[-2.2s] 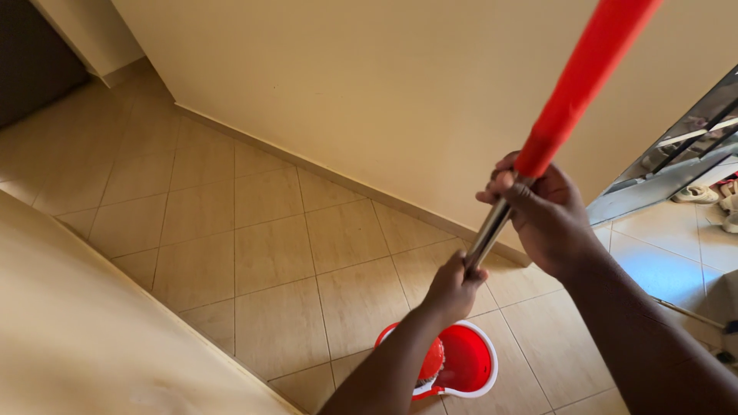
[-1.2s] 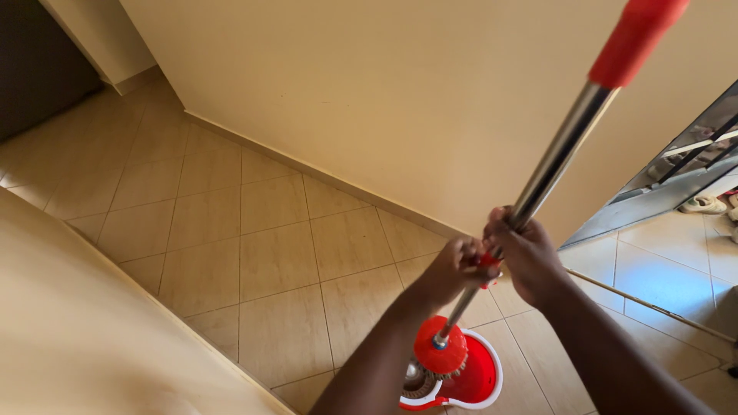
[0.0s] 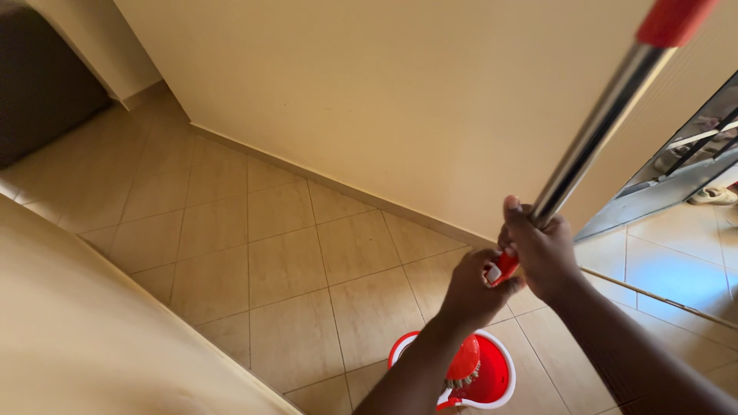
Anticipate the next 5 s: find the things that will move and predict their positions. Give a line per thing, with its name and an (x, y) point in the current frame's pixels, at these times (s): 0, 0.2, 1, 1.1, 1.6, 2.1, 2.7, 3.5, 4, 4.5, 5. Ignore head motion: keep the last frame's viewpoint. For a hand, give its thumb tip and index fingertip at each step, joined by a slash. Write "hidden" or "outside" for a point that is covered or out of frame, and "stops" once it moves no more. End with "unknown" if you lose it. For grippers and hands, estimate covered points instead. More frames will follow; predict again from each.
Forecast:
red and steel spin mop: (539, 217) (535, 218) (552, 223) (553, 218) (559, 212) (528, 215) (525, 217) (507, 239) (504, 240) (486, 259) (489, 269)
left hand: (521, 281)/(503, 258) (507, 270)/(505, 262) (478, 274)/(488, 253) (484, 273)/(498, 267) (493, 281)/(499, 279) (517, 279)/(509, 265) (524, 258)/(517, 250) (525, 250)/(523, 234) (521, 247)/(526, 234) (507, 269)/(498, 264) (505, 276)/(496, 271)
right hand: (511, 200)/(512, 233) (503, 202)/(512, 237) (526, 202)/(527, 235) (526, 199)/(528, 232) (533, 192)/(534, 226) (488, 211)/(498, 241) (497, 191)/(510, 228) (492, 178)/(504, 211) (498, 174)/(506, 203) (474, 206)/(480, 223) (534, 140)/(511, 132)

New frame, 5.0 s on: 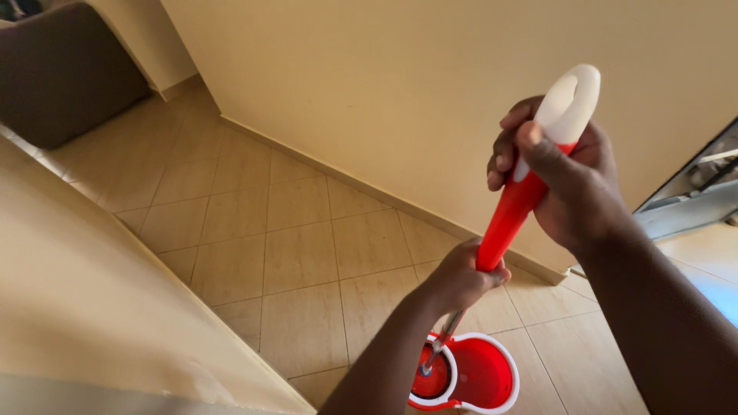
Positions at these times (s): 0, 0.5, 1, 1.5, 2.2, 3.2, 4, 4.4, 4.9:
red and steel spin mop: (487, 263) (491, 281) (479, 266) (447, 308) (448, 343) (447, 342) (450, 311) (454, 326) (466, 318)
left hand: (507, 275)/(498, 270) (506, 279)/(487, 264) (489, 263)/(485, 252) (450, 275)/(450, 269) (442, 271)/(438, 270) (442, 268)/(438, 271) (451, 284)/(444, 281) (452, 288)/(445, 283) (459, 292)/(451, 291)
right hand: (529, 132)/(511, 126) (528, 81)/(527, 120) (530, 95)/(530, 124) (544, 167)/(548, 202) (484, 288)/(484, 306) (501, 269)/(488, 285) (525, 176)/(508, 185) (504, 259)/(490, 282) (488, 267)/(478, 285)

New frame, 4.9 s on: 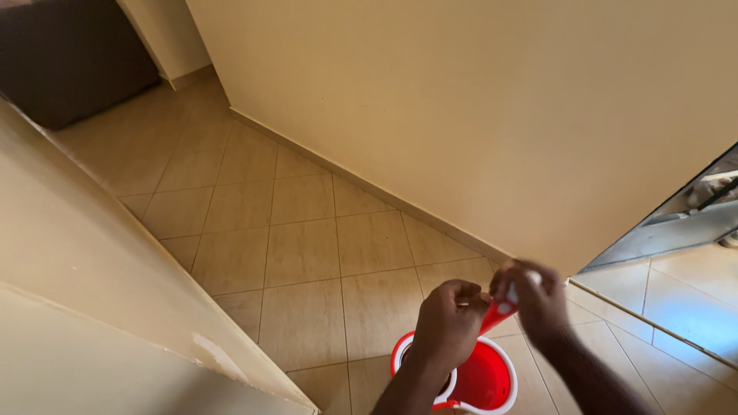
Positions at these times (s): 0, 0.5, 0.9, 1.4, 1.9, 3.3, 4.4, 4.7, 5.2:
red and steel spin mop: (489, 319) (492, 301) (502, 303) (465, 352) (481, 323) (463, 345) (488, 294) (484, 289) (503, 281)
left hand: (486, 293)/(476, 293) (485, 293)/(476, 288) (503, 307)/(496, 298) (437, 284)/(430, 282) (424, 293)/(422, 295) (427, 293)/(417, 294) (496, 299)/(486, 284) (487, 296)/(479, 278) (491, 274)/(486, 258)
right hand: (513, 271)/(502, 288) (572, 180)/(559, 205) (551, 246)/(532, 263) (521, 309)/(509, 322) (566, 223)/(570, 232) (505, 301)/(506, 300) (550, 175)/(547, 176) (494, 255)/(488, 233) (485, 280)/(477, 269)

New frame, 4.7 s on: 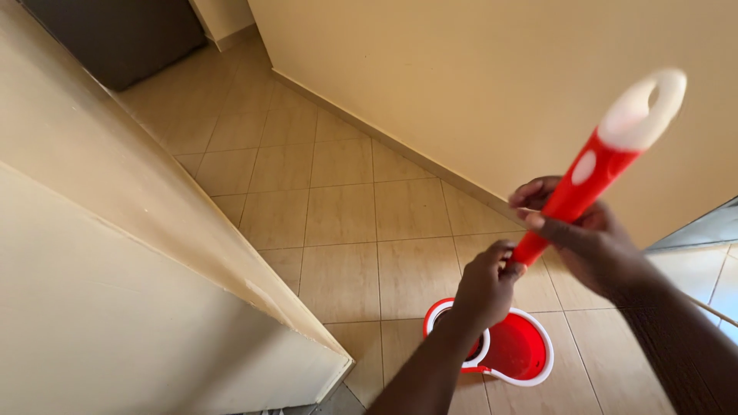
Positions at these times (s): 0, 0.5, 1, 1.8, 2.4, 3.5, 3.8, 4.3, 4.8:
red and steel spin mop: (521, 257) (540, 253) (595, 254) (620, 283) (610, 287) (583, 311) (576, 297) (579, 300) (595, 307)
left hand: (524, 265)/(516, 247) (531, 243)/(526, 227) (478, 245)/(471, 240) (501, 252)/(495, 249) (500, 254)/(493, 254) (513, 271)/(498, 265) (518, 271)/(503, 265) (535, 275)/(518, 268) (614, 281)/(602, 258)
right hand: (537, 222)/(531, 200) (520, 251)/(513, 240) (629, 171)/(639, 186) (646, 211)/(656, 238) (618, 231)/(628, 256) (582, 284)/(587, 291) (577, 251)/(583, 265) (575, 264)/(581, 268) (632, 210)/(636, 199)

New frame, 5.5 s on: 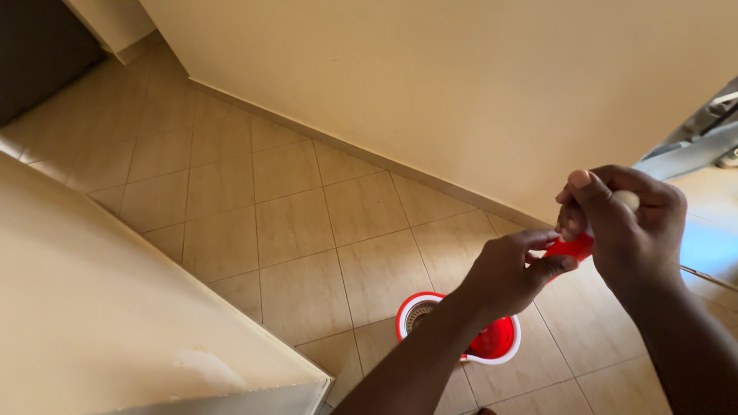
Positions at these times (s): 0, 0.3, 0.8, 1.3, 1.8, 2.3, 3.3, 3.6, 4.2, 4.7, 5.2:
red and steel spin mop: (553, 256) (549, 296) (615, 299) (599, 301) (602, 305) (589, 302) (573, 303) (562, 262) (601, 279) (577, 301) (573, 305)
left hand: (576, 266)/(563, 242) (545, 252)/(533, 238) (525, 261)/(501, 254) (538, 263)/(513, 253) (532, 263)/(510, 254) (534, 259)/(510, 251) (534, 261)/(510, 254) (594, 266)/(563, 231) (611, 280)/(575, 250) (568, 266)/(550, 252) (536, 262)/(521, 256)
right hand: (580, 175)/(568, 200) (597, 179)/(589, 204) (658, 152)/(664, 173) (633, 189)/(639, 182) (663, 208)/(675, 185) (625, 196)/(633, 186) (593, 231)/(590, 221) (586, 254)/(559, 224) (609, 234)/(614, 215) (598, 249)/(605, 243) (591, 252)/(598, 248)

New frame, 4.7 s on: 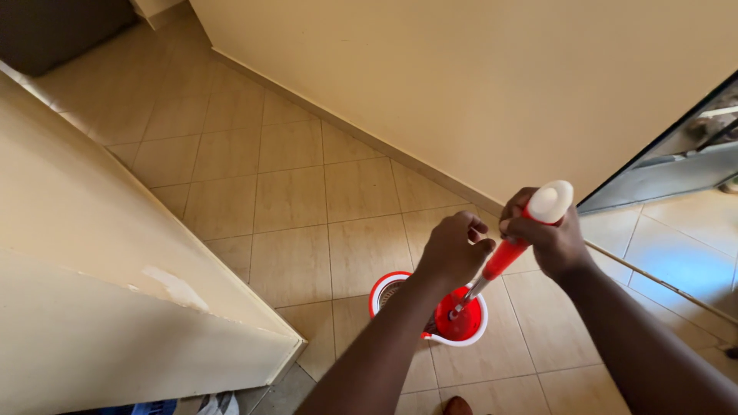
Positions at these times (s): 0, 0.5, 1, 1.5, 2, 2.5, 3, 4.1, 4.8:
red and steel spin mop: (489, 274) (485, 278) (474, 262) (505, 243) (496, 271) (490, 271) (493, 267) (523, 254) (505, 282)
left hand: (491, 246)/(481, 233) (463, 238)/(454, 233) (500, 270)/(484, 248) (542, 252)/(518, 231) (529, 266)/(513, 243) (476, 230)/(480, 223) (499, 236)/(499, 220) (537, 263)/(516, 249) (500, 265)/(493, 258)
right hand: (514, 229)/(520, 223) (507, 231)/(514, 228) (466, 244)/(475, 233) (539, 232)/(537, 179) (515, 204)/(518, 205) (520, 195)/(525, 196) (527, 196)/(536, 186) (528, 213)/(541, 214) (532, 248)/(538, 240)

